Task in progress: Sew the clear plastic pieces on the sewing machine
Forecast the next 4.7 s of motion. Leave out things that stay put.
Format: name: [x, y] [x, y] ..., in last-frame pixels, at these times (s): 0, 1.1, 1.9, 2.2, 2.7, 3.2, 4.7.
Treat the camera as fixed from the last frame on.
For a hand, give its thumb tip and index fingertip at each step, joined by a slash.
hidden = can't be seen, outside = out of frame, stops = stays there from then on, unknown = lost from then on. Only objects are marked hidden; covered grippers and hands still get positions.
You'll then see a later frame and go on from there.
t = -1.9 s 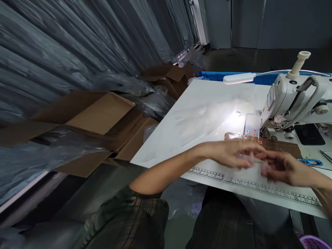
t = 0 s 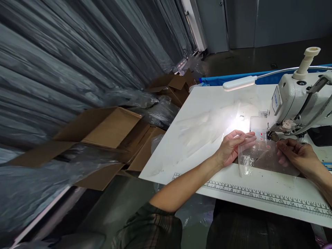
clear plastic piece: [266, 158] [272, 158] [252, 154] [257, 154] [256, 154] [257, 154] [264, 155]
left hand: [249, 135]/[244, 136] [258, 173]/[263, 161] [241, 145]/[239, 132] [252, 151]/[247, 132] [245, 146]/[243, 134] [247, 145]/[244, 135] [268, 156]/[269, 152]
right hand: [273, 142]/[277, 149] [277, 146]/[283, 154] [265, 154]/[255, 150] [273, 151]/[265, 148] [276, 154]/[264, 151] [277, 152]/[264, 148] [278, 155]/[265, 153]

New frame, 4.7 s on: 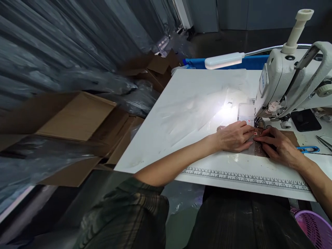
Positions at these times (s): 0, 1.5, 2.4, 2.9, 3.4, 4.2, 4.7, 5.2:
left hand: [254, 143]/[255, 139] [250, 132]/[255, 124] [253, 133]/[255, 125] [252, 131]/[254, 123] [252, 125]/[252, 119] [248, 144]/[245, 143] [251, 145]/[251, 139] [249, 138]/[251, 139]
right hand: [263, 142]/[251, 140] [261, 142]/[251, 135] [264, 141]/[251, 137] [263, 141]/[252, 134] [265, 140]/[255, 132] [268, 136]/[261, 132] [254, 142]/[254, 145] [259, 147]/[248, 145]

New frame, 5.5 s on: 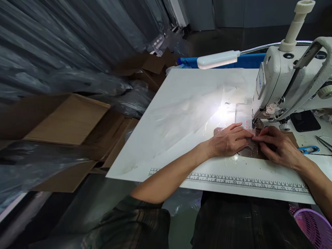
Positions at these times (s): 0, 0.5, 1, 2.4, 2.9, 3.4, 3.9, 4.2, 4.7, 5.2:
clear plastic piece: [251, 141] [251, 142] [250, 142] [248, 135] [247, 131] [244, 124] [243, 116] [243, 113] [216, 117] [215, 145]
left hand: [247, 142]/[244, 144] [246, 143]/[244, 145] [246, 146]/[244, 148] [245, 146]/[250, 136] [247, 144]/[250, 130] [248, 144]/[250, 125] [249, 131]/[250, 116] [246, 114]/[254, 115] [215, 117]/[215, 114] [209, 161]/[211, 158]
right hand: [261, 144]/[250, 144] [261, 139]/[252, 131] [262, 139]/[251, 133] [259, 141]/[250, 134] [258, 137]/[251, 130] [269, 121]/[266, 129] [267, 134]/[262, 130] [267, 135]/[263, 127] [266, 136]/[262, 131] [233, 133]/[220, 122]

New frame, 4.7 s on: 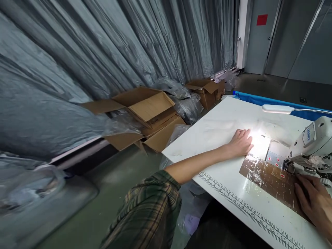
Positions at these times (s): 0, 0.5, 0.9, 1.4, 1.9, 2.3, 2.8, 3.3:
clear plastic piece: [250, 144] [246, 168] [256, 176] [265, 190] [266, 200] [252, 174] [243, 173] [239, 167]
blue thread snips: outside outside outside outside outside outside [282, 179] [255, 161]
left hand: [250, 144]/[249, 141] [237, 179]/[238, 178] [227, 147]/[227, 138] [231, 142]/[245, 132] [252, 175]/[261, 174] [253, 158]/[245, 158] [250, 163]/[253, 153] [249, 166]/[255, 152]
right hand: [296, 183]/[291, 176] [266, 164]/[256, 150] [262, 185]/[273, 196] [288, 223]/[288, 213] outside/[270, 241] outside/[330, 213] [280, 184]/[277, 185] [255, 159]/[264, 174]

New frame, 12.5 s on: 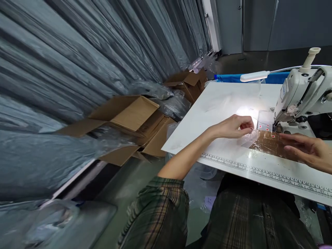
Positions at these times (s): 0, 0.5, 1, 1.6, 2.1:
clear plastic piece: [249, 138] [283, 148] [263, 143] [268, 143] [266, 144]
left hand: [250, 131]/[252, 133] [266, 151]/[263, 146] [264, 120]/[261, 119] [270, 143]/[268, 144] [268, 142]/[267, 135]
right hand: [282, 149]/[275, 139] [294, 144]/[296, 152] [264, 165]/[271, 177] [274, 138]/[269, 137] [272, 146]/[269, 145]

